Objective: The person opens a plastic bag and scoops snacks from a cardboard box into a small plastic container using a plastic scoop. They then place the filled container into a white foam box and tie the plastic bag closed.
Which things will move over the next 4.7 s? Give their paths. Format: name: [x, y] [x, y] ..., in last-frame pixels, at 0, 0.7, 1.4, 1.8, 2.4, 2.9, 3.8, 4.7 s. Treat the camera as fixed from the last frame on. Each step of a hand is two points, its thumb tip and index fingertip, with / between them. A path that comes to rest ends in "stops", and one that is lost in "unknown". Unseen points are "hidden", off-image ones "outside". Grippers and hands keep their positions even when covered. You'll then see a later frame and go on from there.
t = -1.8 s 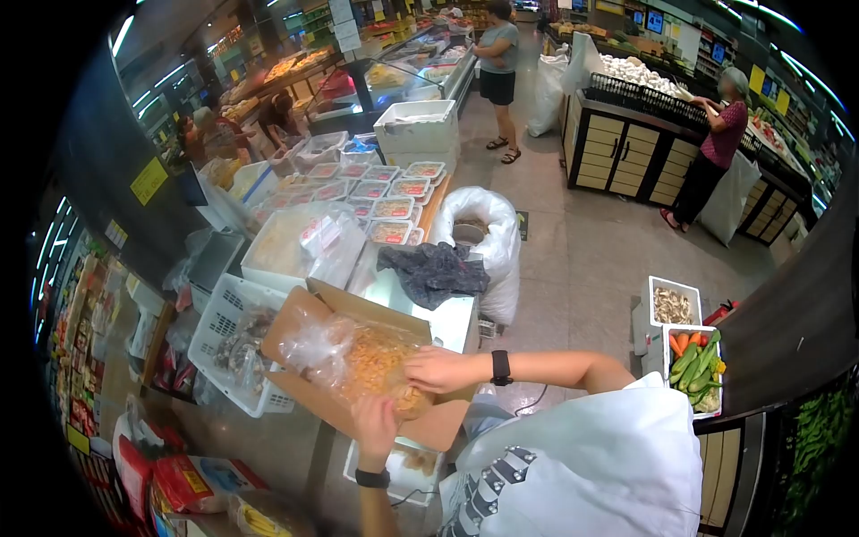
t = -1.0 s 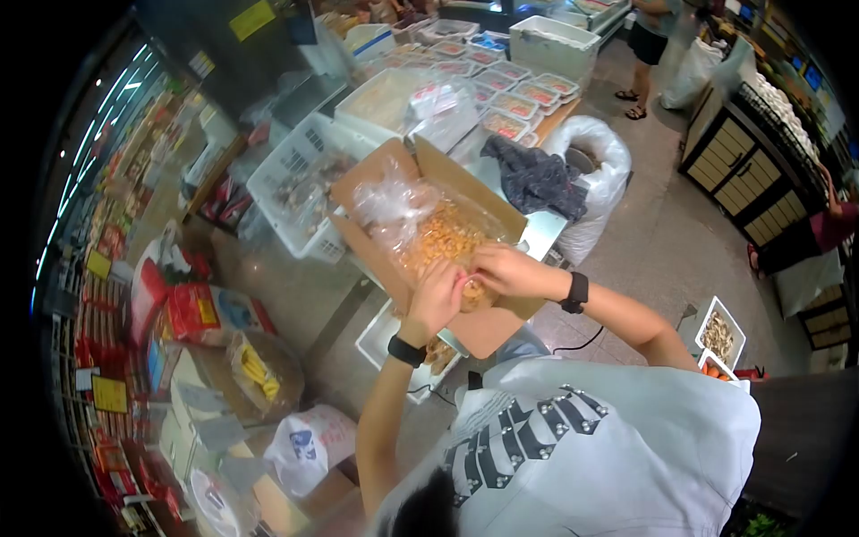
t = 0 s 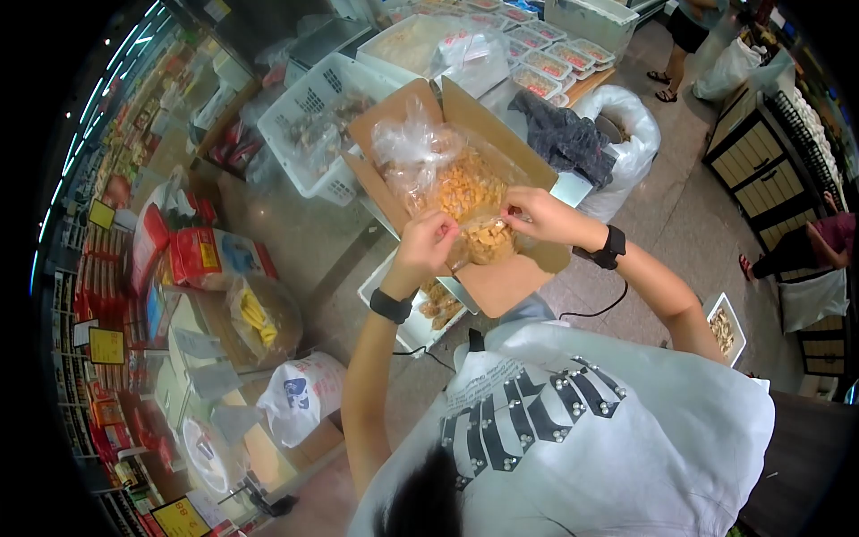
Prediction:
left hand: [457, 231]/[452, 229] [473, 225]/[468, 222] [477, 227]/[472, 225] [464, 232]/[462, 227] [466, 234]/[461, 231] [476, 232]/[470, 230] [453, 246]/[452, 242] [487, 247]/[483, 244]
right hand: [508, 218]/[511, 214] [500, 222]/[501, 216] [493, 226]/[493, 219] [490, 228]/[490, 221] [483, 229]/[482, 223] [490, 227]/[492, 220] [525, 227]/[526, 224] [516, 239]/[517, 233]

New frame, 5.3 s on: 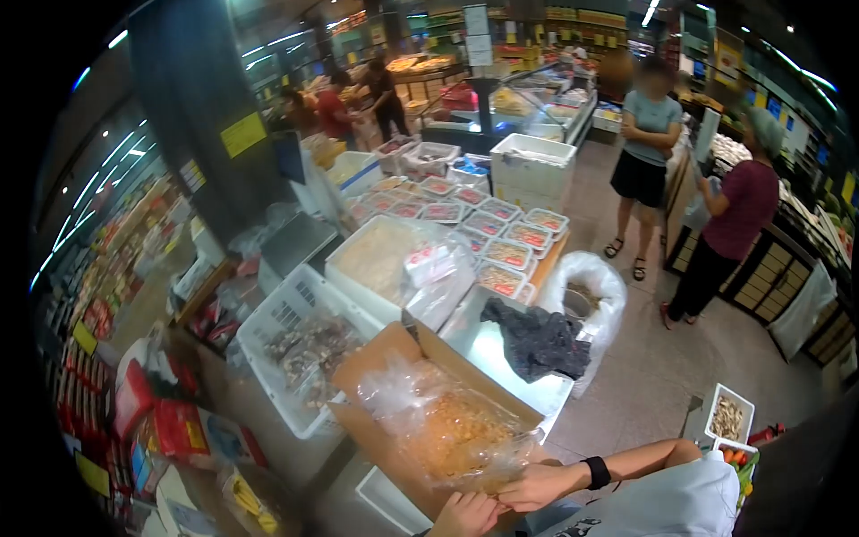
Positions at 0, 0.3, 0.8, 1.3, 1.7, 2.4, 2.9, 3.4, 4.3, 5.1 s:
small clear bag of orange snacks: [499, 499] [486, 493] [485, 489] [492, 483] [499, 486] outside outside outside [419, 494] [427, 500]
left hand: [494, 514]/[495, 507] [489, 516]/[498, 505] [480, 515]/[482, 506] [481, 509]/[480, 501] [488, 508]/[481, 502] outside outside outside [416, 503]/[414, 498] outside
right hand: [510, 507]/[511, 500] [504, 506]/[505, 498] [495, 502]/[490, 497] [506, 500]/[500, 495] [507, 498]/[506, 490] outside outside outside [423, 494]/[421, 493] outside

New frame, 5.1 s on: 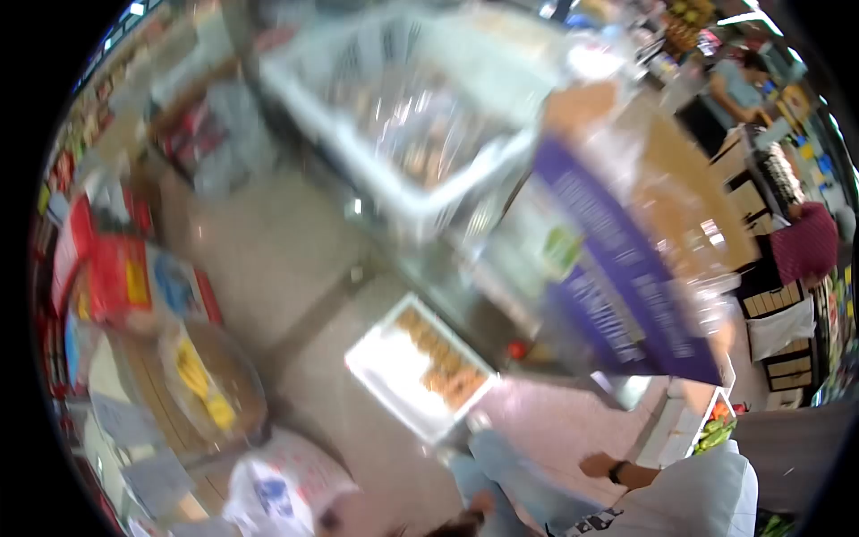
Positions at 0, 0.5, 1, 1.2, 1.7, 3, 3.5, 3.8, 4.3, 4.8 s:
small clear zip bag: hidden hidden hidden hidden hidden [625, 51] [713, 77] [775, 111] [829, 246] [810, 350]
left hand: [472, 465]/[468, 460] [539, 454]/[533, 449] [765, 364]/[759, 360] [775, 330]/[770, 325] [793, 212]/[787, 213] [610, 53]/[601, 55] [713, 60]/[717, 63] [765, 90]/[768, 100] [849, 227]/[844, 233] [805, 399]/[803, 399]
right hand: [581, 466]/[582, 466] [662, 436]/[656, 432] [747, 358]/[742, 355] [774, 310]/[768, 308] [777, 139]/[771, 136] [637, 37]/[633, 35] [688, 57]/[686, 66] [742, 97]/[745, 122] [811, 237]/[811, 271] [813, 324]/[812, 325]

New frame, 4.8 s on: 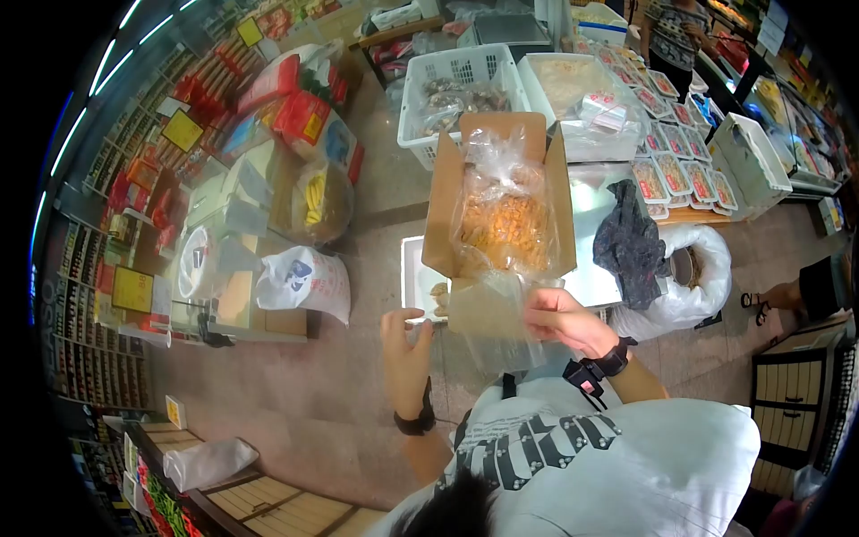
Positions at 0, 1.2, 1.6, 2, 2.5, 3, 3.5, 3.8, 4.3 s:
small clear zip bag: [494, 322] [495, 350] [499, 344] [514, 342] [508, 350] [571, 355] [569, 337] [504, 356] [486, 420]
left hand: [438, 327]/[435, 322] [496, 362]/[494, 351] [509, 363]/[503, 346] [502, 362]/[507, 358] [514, 369]/[510, 367] [543, 418]/[547, 370] [291, 518]/[291, 533] [328, 524]/outside [484, 420]/[480, 416]
right hand: [524, 314]/[528, 319] [492, 356]/[496, 357] [499, 354]/[504, 356] [510, 357]/[517, 357] [513, 366]/[520, 365] [564, 322]/[569, 323] [572, 326]/[579, 330] [513, 354]/[524, 353] [468, 419]/[477, 413]

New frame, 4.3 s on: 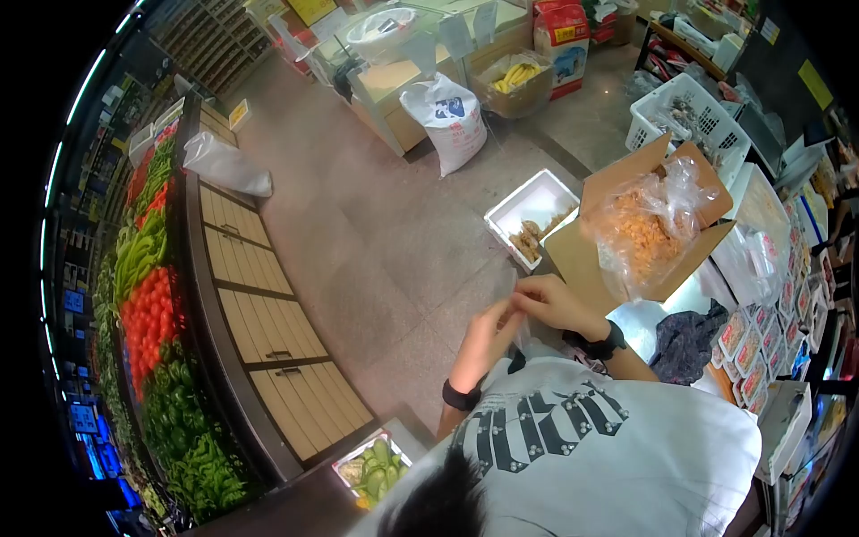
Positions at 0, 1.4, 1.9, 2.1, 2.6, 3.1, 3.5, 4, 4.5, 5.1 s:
small clear zip bag: [521, 317] [496, 264] [499, 270] [489, 267] [493, 275] [496, 268] [492, 285] [498, 289] [522, 272] [528, 233]
left hand: [519, 316]/[516, 312] [485, 252]/[486, 245] [486, 243]/[497, 230] [479, 242]/[498, 232] [487, 256]/[498, 242] [478, 302]/[452, 266] [525, 316]/[457, 260] [524, 310]/[463, 260] [540, 307]/[510, 241] [532, 268]/[531, 190]
right hand: [516, 300]/[522, 305] [508, 290]/[515, 283] [494, 306]/[499, 297] [501, 317]/[492, 292] [492, 321]/[459, 280] [497, 300]/[490, 233] [499, 323]/[482, 241] [513, 324]/[498, 275] [524, 302]/[524, 296] [628, 296]/[635, 289]

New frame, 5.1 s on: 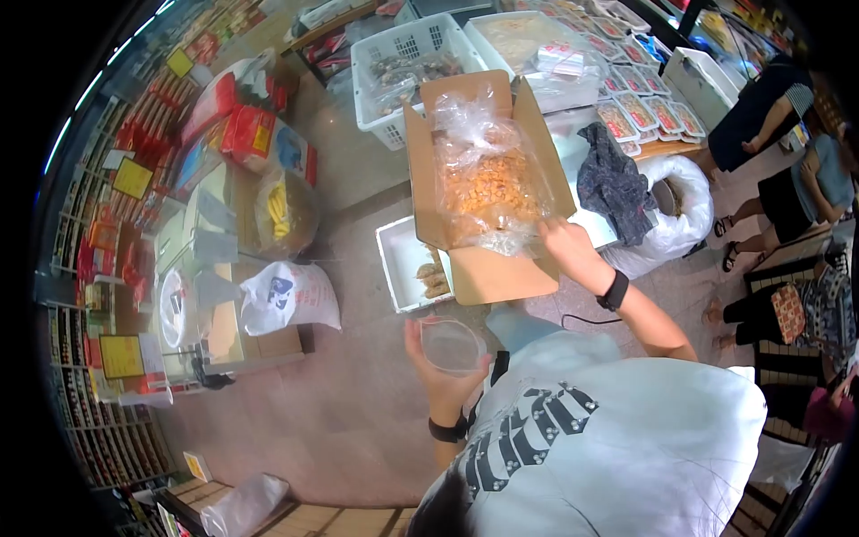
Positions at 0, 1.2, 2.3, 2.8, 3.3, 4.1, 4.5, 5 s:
small clear zip bag: [451, 346] [378, 251] [414, 247] [417, 240] [411, 236] [398, 229] [448, 223] [474, 218]
clear plastic scoop: [514, 223] [483, 182] [477, 179] [490, 190] [497, 194] [483, 209] [502, 191] [501, 169]
left hand: [488, 356]/[408, 322] [408, 276]/[351, 218] [428, 275]/[404, 207] [434, 269]/[408, 201] [428, 261]/[403, 195] [423, 252]/[379, 189] [472, 242]/[428, 178] [491, 234]/[447, 165]
right hand: [551, 246]/[548, 236] [505, 210]/[512, 203] [502, 205]/[506, 198] [508, 220]/[515, 208] [501, 214]/[518, 222] [518, 238]/[517, 252] [569, 219]/[563, 228] [577, 168]/[590, 173]

